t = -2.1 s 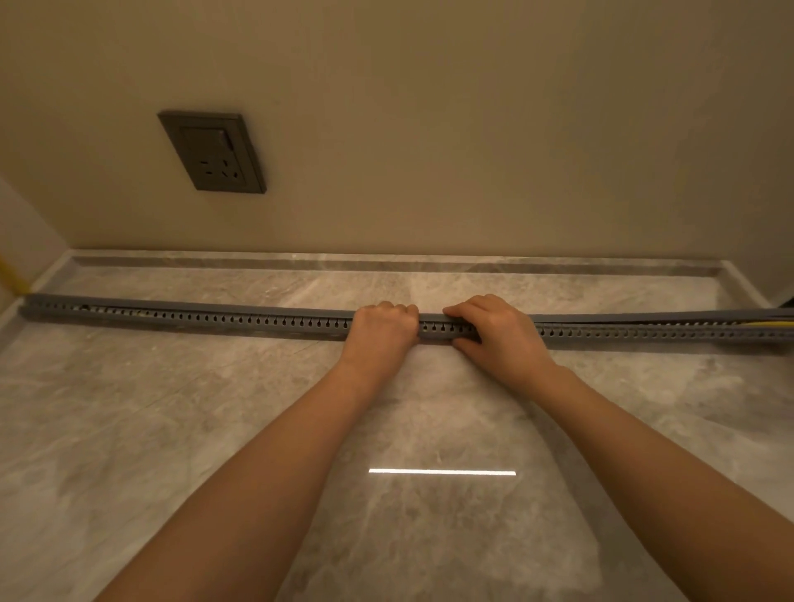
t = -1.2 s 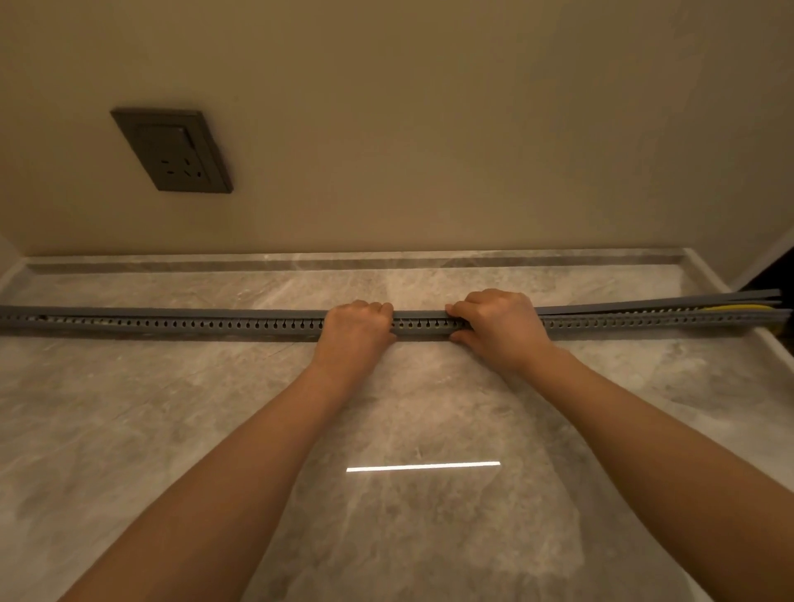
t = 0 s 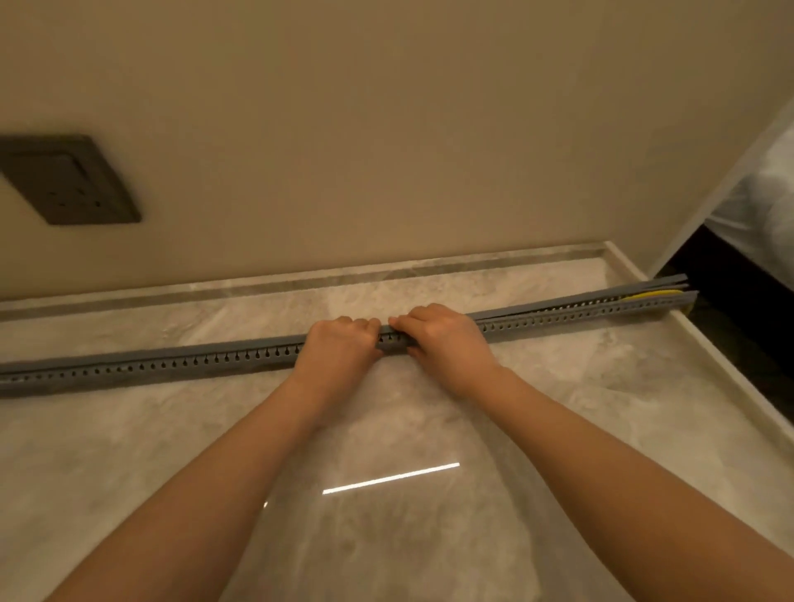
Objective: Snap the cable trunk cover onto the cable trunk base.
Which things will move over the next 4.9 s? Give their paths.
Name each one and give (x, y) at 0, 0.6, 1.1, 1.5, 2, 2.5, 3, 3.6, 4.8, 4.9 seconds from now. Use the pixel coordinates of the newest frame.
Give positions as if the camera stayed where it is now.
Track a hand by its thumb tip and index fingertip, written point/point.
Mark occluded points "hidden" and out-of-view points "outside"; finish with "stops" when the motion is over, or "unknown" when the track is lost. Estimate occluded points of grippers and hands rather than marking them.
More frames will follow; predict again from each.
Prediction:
grey cable trunk cover: (329, 335) (331, 336) (312, 336) (321, 337) (331, 328) (332, 329) (325, 326) (319, 323) (324, 331) (327, 333)
grey slotted cable trunk base: (329, 350) (334, 350) (311, 352) (324, 352) (336, 343) (335, 342) (328, 340) (322, 337) (326, 346) (330, 348)
left hand: (384, 341)/(372, 325) (386, 342)/(373, 317) (380, 349)/(369, 327) (383, 343)/(373, 327) (436, 324)/(432, 319) (431, 323)/(426, 321) (429, 319)/(426, 320) (432, 316)/(427, 318) (467, 302)/(480, 327) (473, 297)/(492, 330)
right hand: (409, 339)/(393, 312) (461, 326)/(447, 315) (456, 326)/(446, 313) (451, 331)/(446, 315) (452, 321)/(447, 301) (454, 305)/(456, 306) (458, 293)/(490, 311) (490, 317)/(492, 312) (499, 330)/(492, 313) (498, 327)/(492, 312)

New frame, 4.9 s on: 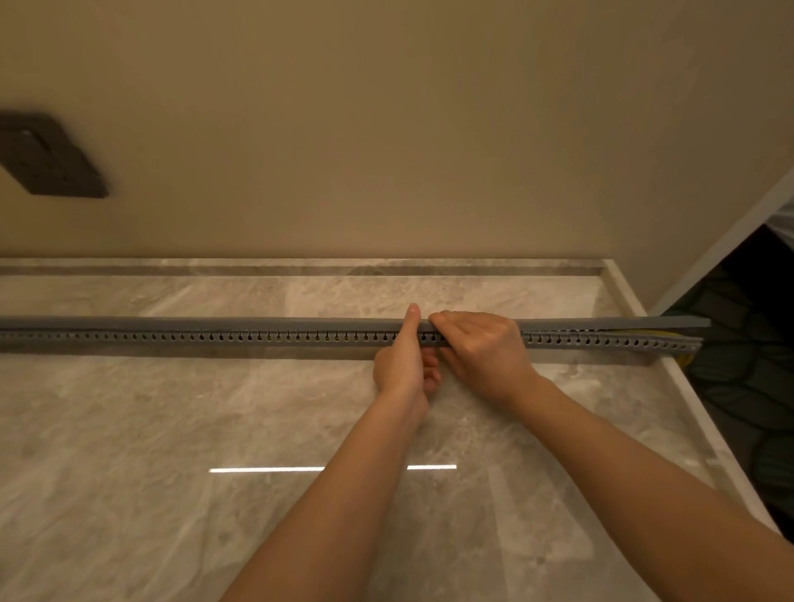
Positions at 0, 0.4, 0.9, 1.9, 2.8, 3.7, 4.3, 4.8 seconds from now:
grey cable trunk cover: (254, 324) (265, 327) (261, 330) (294, 325) (305, 326) (307, 325) (325, 332) (335, 332)
grey slotted cable trunk base: (254, 339) (265, 342) (260, 344) (294, 341) (306, 342) (307, 340) (325, 346) (335, 346)
left hand: (419, 306)/(434, 344) (426, 314)/(430, 343) (420, 319)/(424, 349) (491, 316)/(506, 344) (493, 313)/(496, 345) (542, 315)/(558, 352) (558, 322)/(565, 346) (554, 323)/(556, 346)
right hand: (444, 341)/(438, 324) (456, 340)/(442, 322) (525, 348)/(518, 324) (516, 339)/(514, 325) (606, 339)/(599, 322) (601, 345)/(596, 327) (616, 348)/(604, 329) (661, 356)/(659, 329)

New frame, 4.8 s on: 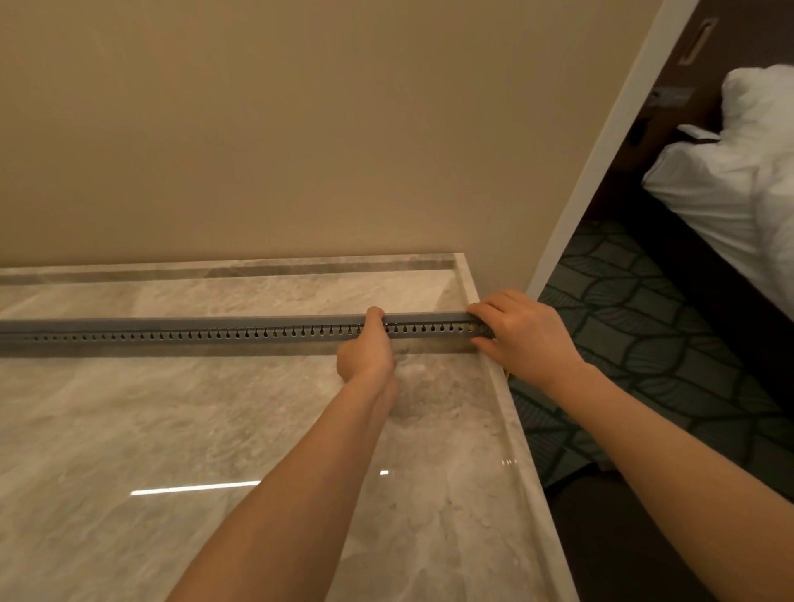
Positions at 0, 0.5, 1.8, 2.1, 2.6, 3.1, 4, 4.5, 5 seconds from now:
grey cable trunk cover: (124, 325) (127, 320) (126, 322) (118, 326) (140, 320) (143, 321) (151, 320) (158, 331) (132, 329)
grey slotted cable trunk base: (124, 339) (126, 333) (126, 334) (118, 340) (139, 334) (142, 334) (150, 332) (157, 343) (131, 343)
left hand: (382, 312)/(387, 334) (379, 312)/(385, 336) (412, 319)/(423, 312) (414, 324)/(422, 316) (415, 320)/(422, 312) (412, 321)/(422, 314) (434, 319)/(431, 321) (439, 341)/(423, 324) (357, 357)/(370, 328)
right hand: (477, 338)/(475, 313) (493, 339)/(482, 326) (467, 315)/(471, 314) (460, 318)/(470, 314) (500, 337)/(506, 311) (501, 305)/(510, 317) (490, 332)/(501, 321) (485, 320)/(503, 319) (401, 351)/(410, 324)

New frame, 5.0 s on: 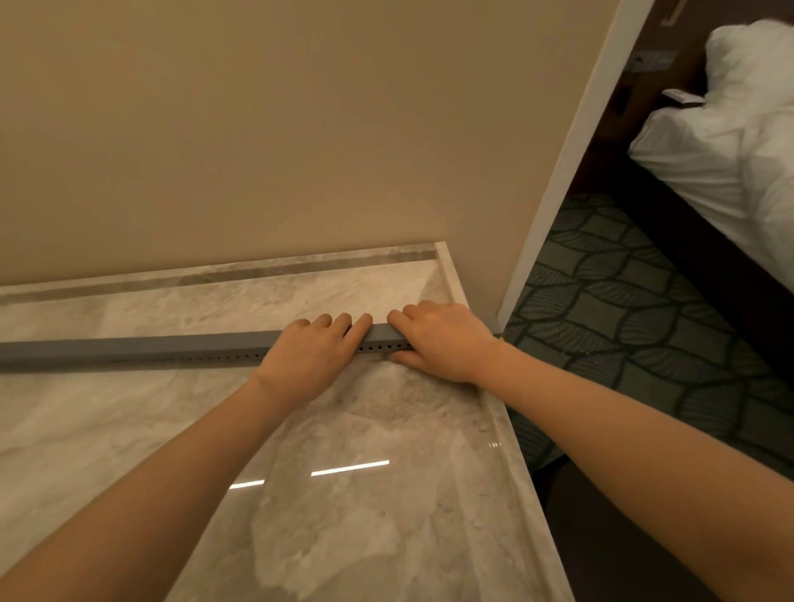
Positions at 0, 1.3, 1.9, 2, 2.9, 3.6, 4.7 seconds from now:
grey cable trunk cover: (99, 348) (111, 326) (113, 292) (117, 288) (92, 285) (92, 285) (162, 286)
grey slotted cable trunk base: (99, 362) (111, 340) (112, 307) (116, 303) (95, 298) (95, 298) (163, 302)
left hand: (339, 360)/(350, 328) (202, 343)/(211, 310) (182, 273)/(207, 261) (192, 271)/(211, 258) (144, 352)/(128, 303) outside outside
right hand: (384, 351)/(391, 322) (372, 321)/(420, 320) (363, 269)/(397, 265) (365, 265)/(391, 256) (199, 302)/(196, 287) outside outside

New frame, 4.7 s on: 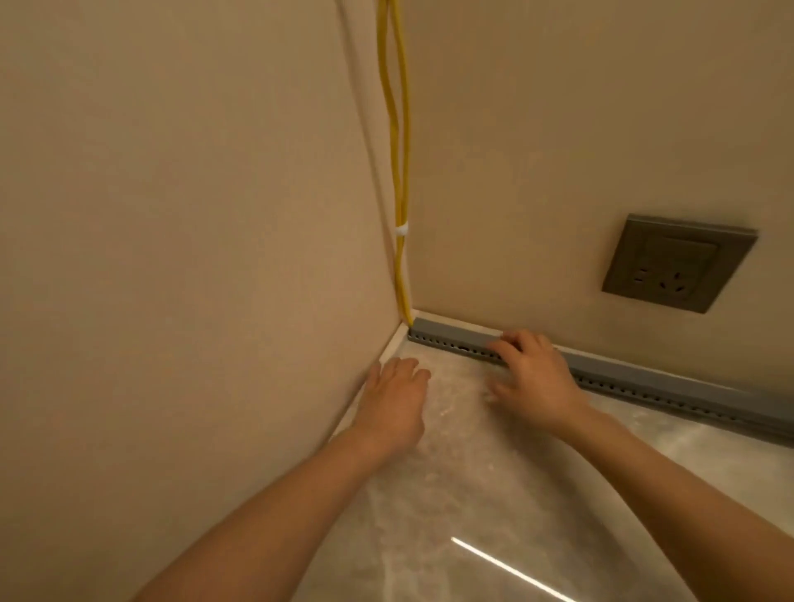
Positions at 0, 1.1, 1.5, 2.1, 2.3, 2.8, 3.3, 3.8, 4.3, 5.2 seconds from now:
grey cable trunk cover: (751, 403) outside outside outside outside outside outside outside outside outside
grey slotted cable trunk base: (746, 423) outside outside outside outside outside outside outside outside outside
left hand: (412, 398)/(428, 360) (419, 286)/(421, 293) (425, 286)/(426, 296) (431, 333)/(437, 286) (430, 334)/(440, 282) (430, 332)/(427, 280) (456, 347)/(437, 292) (463, 351)/(434, 296) (465, 351)/(433, 301) (440, 335)/(439, 287)
right hand: (487, 374)/(483, 337) (502, 340)/(522, 328) (498, 333)/(516, 317) (477, 340)/(486, 316) (476, 336)/(488, 317) (481, 341)/(491, 317) (475, 322)/(479, 307) (519, 334)/(511, 324) (782, 368)/(686, 382) (522, 326)/(508, 341)

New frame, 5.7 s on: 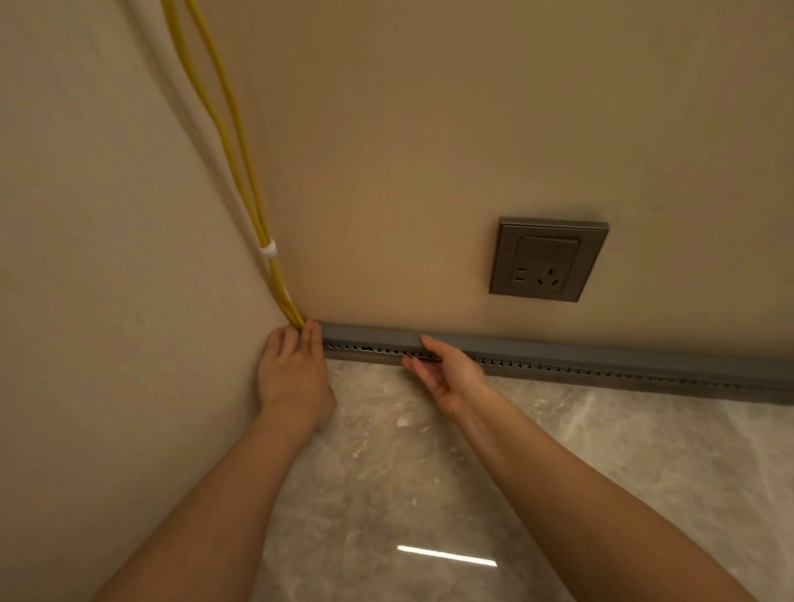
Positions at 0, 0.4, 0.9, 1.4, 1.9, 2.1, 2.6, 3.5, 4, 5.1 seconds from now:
grey cable trunk cover: (732, 366) (727, 367) (728, 364) (784, 375) (764, 363) (751, 358) (750, 361) (731, 366) (735, 359) (717, 361)
grey slotted cable trunk base: (728, 385) (725, 385) (725, 382) (779, 396) (765, 382) (754, 376) (752, 380) (726, 382) (735, 379) (717, 378)
left hand: (331, 368)/(319, 309) (329, 359)/(316, 316) (371, 376)/(345, 318) (411, 362)/(368, 335) (506, 350)/(501, 364) (505, 347)/(499, 360) (546, 363)/(528, 369) (657, 385)/(631, 390) (749, 362)/(708, 370) outside
right hand: (414, 342)/(414, 348) (417, 343)/(418, 349) (412, 336)/(407, 352) (539, 365)/(507, 372) (699, 327)/(623, 365) (703, 321)/(625, 359) (680, 322)/(620, 359) (732, 367)/(680, 373) outside outside

